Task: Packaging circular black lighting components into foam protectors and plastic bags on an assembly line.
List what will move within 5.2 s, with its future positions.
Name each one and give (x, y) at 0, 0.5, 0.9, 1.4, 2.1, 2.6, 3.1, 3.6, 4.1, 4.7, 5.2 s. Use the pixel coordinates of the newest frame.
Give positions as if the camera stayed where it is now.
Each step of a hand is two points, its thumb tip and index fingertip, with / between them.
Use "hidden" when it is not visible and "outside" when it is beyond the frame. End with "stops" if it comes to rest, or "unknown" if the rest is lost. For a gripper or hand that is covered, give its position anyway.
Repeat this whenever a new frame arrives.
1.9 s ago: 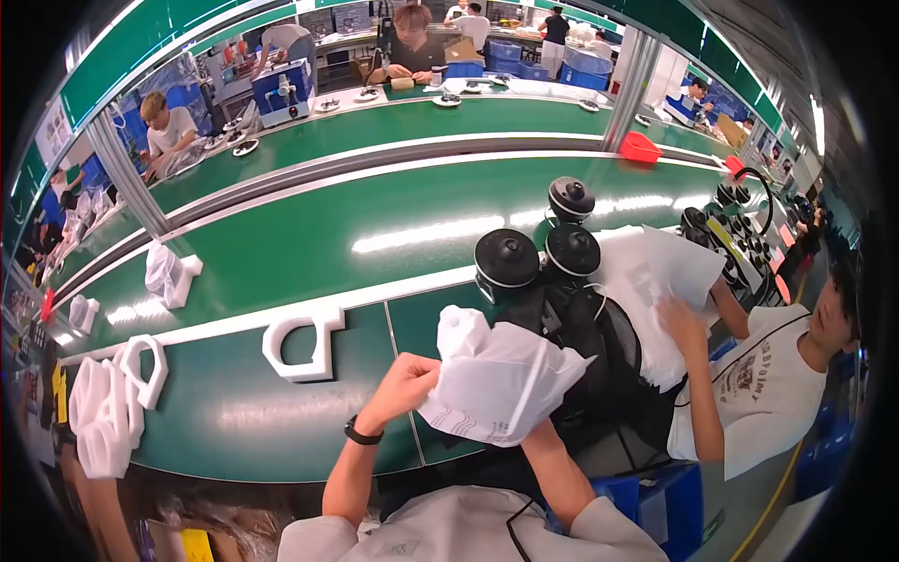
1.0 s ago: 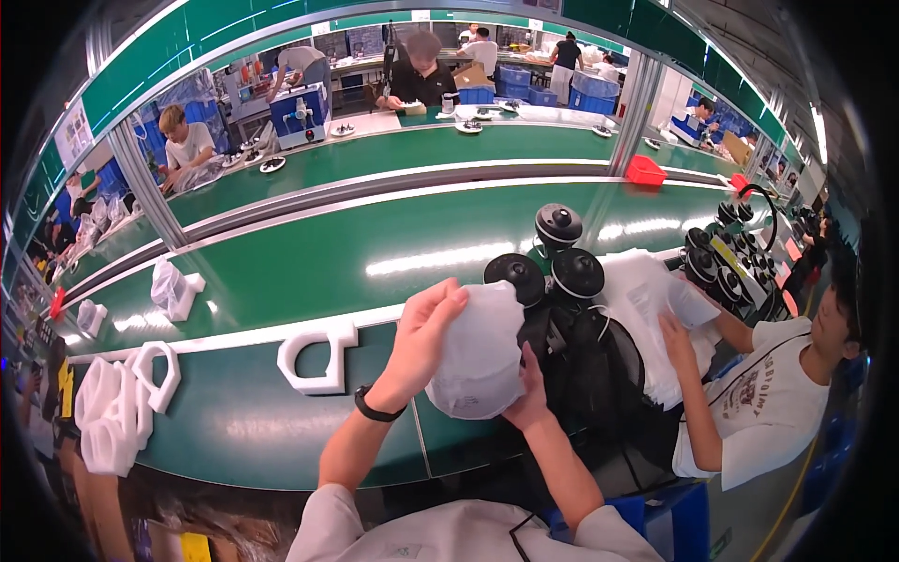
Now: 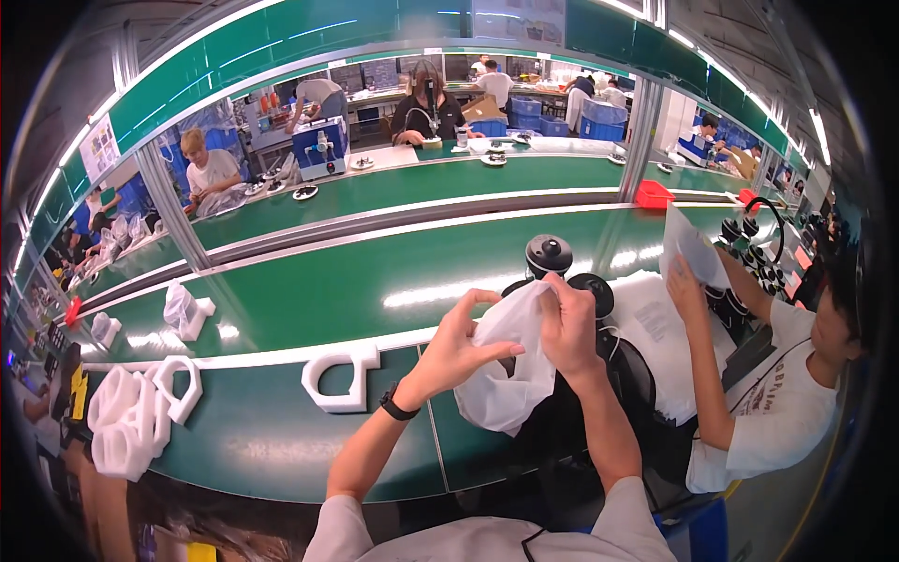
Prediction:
black lamp in white plastic bag: (503, 368) (491, 383) (481, 366) (467, 386) (505, 383) (505, 358) (555, 348) (550, 377) (542, 371) (547, 374) (519, 340)
left hand: (522, 345)/(503, 319) (511, 335)/(506, 339) (508, 346)/(523, 332) (480, 432)/(493, 364) (457, 395)/(451, 354) (426, 307)/(445, 331) (526, 337)/(535, 291) (549, 321)/(572, 341) (519, 295)/(521, 328) (571, 320)/(590, 304) (458, 275)/(479, 304)
right hand: (536, 293)/(536, 294) (532, 316)/(518, 305) (479, 389)/(478, 354) (468, 399)/(452, 373) (437, 401)/(434, 392) (497, 429)/(551, 347) (577, 398)/(592, 323) (587, 365)/(533, 357) (580, 385)/(536, 368) (585, 365)/(537, 354) (573, 372)/(521, 329)

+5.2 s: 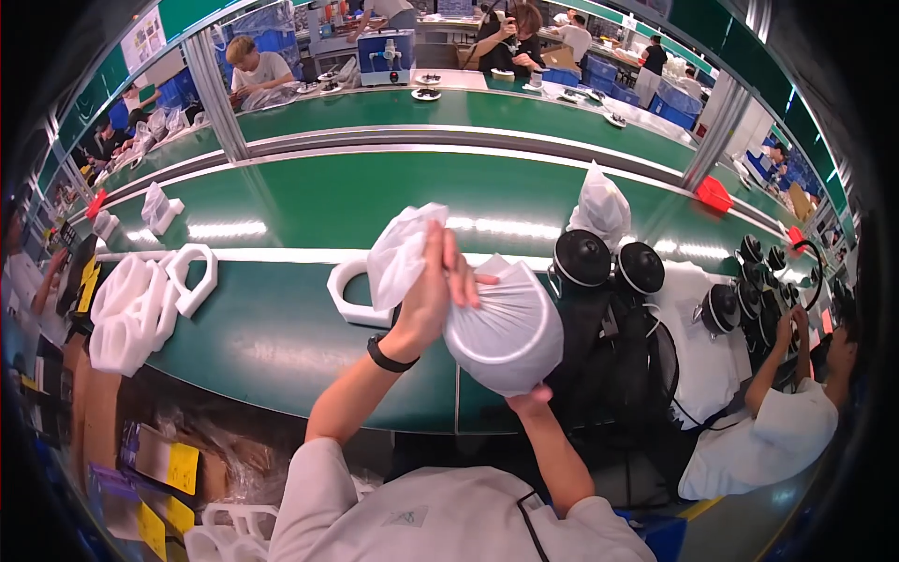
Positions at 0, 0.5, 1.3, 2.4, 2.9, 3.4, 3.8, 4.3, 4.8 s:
black lamp in white plastic bag: (499, 326) (392, 260) (380, 254) (369, 253) (358, 254) (369, 256) (391, 239) (368, 161) (368, 161)
white foam protector ring: (361, 289) (361, 289) (378, 294) (383, 296) (385, 296) (388, 289) (394, 272) (371, 188) (371, 188)
white foam protector ring: (191, 277) (191, 277) (191, 277) (191, 277) (191, 277) (191, 277) (191, 277) (191, 277) (279, 253)
left hand: (437, 222)/(456, 267) (355, 234)/(377, 227) (355, 258)/(356, 248) (357, 273)/(361, 256) (357, 281)/(361, 261) (379, 326)/(351, 268) (396, 295)/(362, 252) (371, 215)/(333, 186) (256, 270)/(263, 274)
right hand: (553, 390)/(517, 309) (415, 270)/(434, 224) (363, 286)/(396, 234) (373, 280)/(379, 223) (368, 288)/(371, 231) (367, 299)/(375, 242) (397, 256)/(421, 240) (408, 199)/(422, 179) (390, 254)/(394, 214)

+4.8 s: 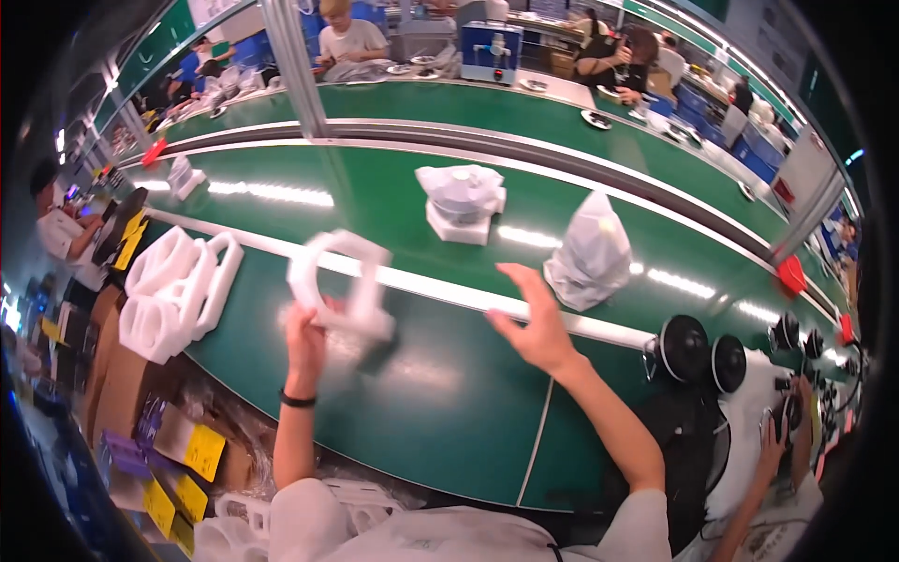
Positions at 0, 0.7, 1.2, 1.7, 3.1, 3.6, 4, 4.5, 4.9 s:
black lamp in white plastic bag: (590, 256) (590, 256) (590, 256) (579, 242) (710, 408) (695, 402) (729, 403) (719, 417) (694, 425)
white foam protector ring: (341, 285) (467, 393) (490, 368) (512, 365) stops
left hand: (310, 300)/(319, 302) (419, 378)/(378, 319) (471, 373)/(465, 317) (561, 212)/(565, 216) (681, 383)/(679, 357) (632, 355)/(630, 355) (685, 338)/(691, 322) (696, 373)/(695, 337) (650, 383)/(651, 367)
right hand: (485, 321)/(497, 270) (493, 422)/(478, 412) (542, 343)/(548, 320) (594, 219)/(585, 229) (717, 398)/(709, 363) (711, 391)/(695, 369) (707, 412)/(712, 369) (683, 414)/(708, 379) (667, 419)/(687, 389)

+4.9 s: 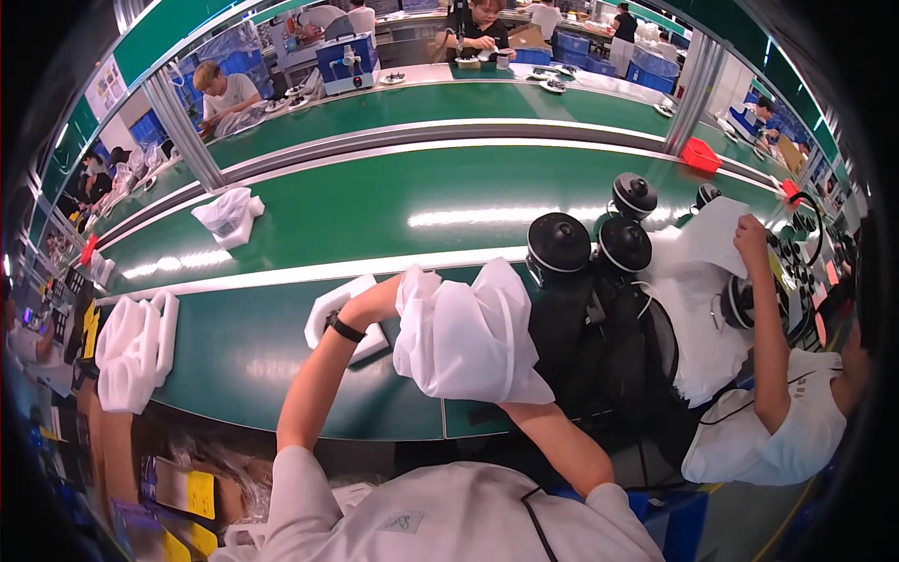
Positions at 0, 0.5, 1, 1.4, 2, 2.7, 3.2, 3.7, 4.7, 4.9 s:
black lamp in white plastic bag: (471, 337) (490, 314) (492, 300) (515, 298) (526, 275) (584, 281) (586, 294) (592, 275) (553, 267) (580, 275)
left hand: (429, 307)/(438, 291) (402, 300)/(401, 299) (405, 240)/(419, 240) (504, 170)/(528, 165) (541, 151)/(559, 154) (574, 180)/(580, 212) (604, 202)/(617, 228) (593, 191)/(599, 231) (505, 228)/(510, 225) (557, 227)/(555, 213)
right hand: (447, 338)/(450, 301) (522, 306)/(493, 295) (532, 303)/(505, 290) (512, 305)/(506, 272) (536, 284)/(529, 270) (575, 217)/(577, 215) (605, 220)/(626, 218) (569, 278)/(574, 230) (597, 322)/(606, 243) (567, 334)/(576, 271)

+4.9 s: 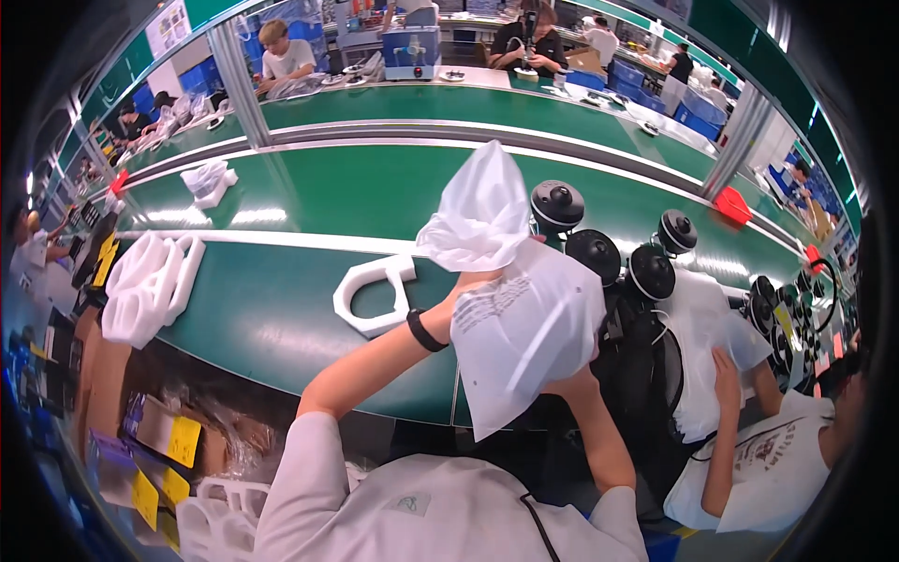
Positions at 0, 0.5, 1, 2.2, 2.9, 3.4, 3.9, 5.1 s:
black lamp in white plastic bag: (523, 316) (536, 296) (530, 291) (431, 269) (364, 264) (382, 263) (372, 280) (367, 152)
white foam protector ring: (374, 295) (374, 295) (374, 295) (374, 295) (391, 304) (403, 308) (398, 299) (374, 177)
left hand: (513, 258)/(524, 242) (539, 270)/(551, 256) (559, 213)/(569, 215) (405, 273)/(412, 266) (359, 292)/(363, 271) (378, 287)/(378, 273) (370, 319)/(356, 290) (180, 254)/(142, 256)
right hand: (513, 375)/(539, 311) (591, 320)/(533, 332) (530, 374)/(528, 309) (459, 305)/(478, 257) (369, 290)/(383, 226) (369, 282)/(398, 228) (373, 312)/(388, 259) (578, 314)/(579, 294)

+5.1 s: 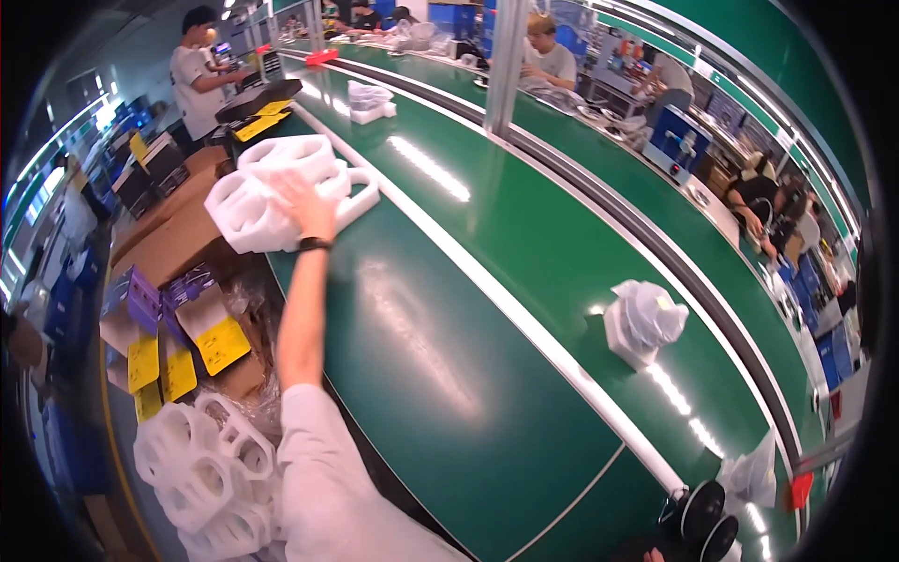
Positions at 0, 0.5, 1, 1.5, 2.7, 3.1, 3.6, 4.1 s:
white foam protector ring: (260, 197) (278, 195) (440, 360) (445, 362) (493, 460) stops
white foam protector ring: (312, 180) (278, 116) (669, 365) (637, 439) (582, 426) stops
white foam protector ring: hidden hidden hidden hidden (278, 160) (278, 160) (293, 135) (380, 369)
white foam protector ring: hidden hidden hidden hidden (325, 157) (325, 157) (338, 137) (544, 459)
left hand: (347, 198)/(304, 170) (317, 225)/(307, 218) (419, 410)/(427, 402) (470, 409)/(453, 388) (447, 404)/(440, 353) (308, 206)/(281, 188) (333, 162)/(326, 151) (328, 354)/(361, 366)
right hand: outside/(654, 551) (629, 529)/(638, 514) (670, 403)/(664, 382) (562, 448)/(615, 403) (534, 493)/(581, 459) (531, 490)/(559, 447) (528, 493)/(554, 446) (606, 470)/(652, 415)

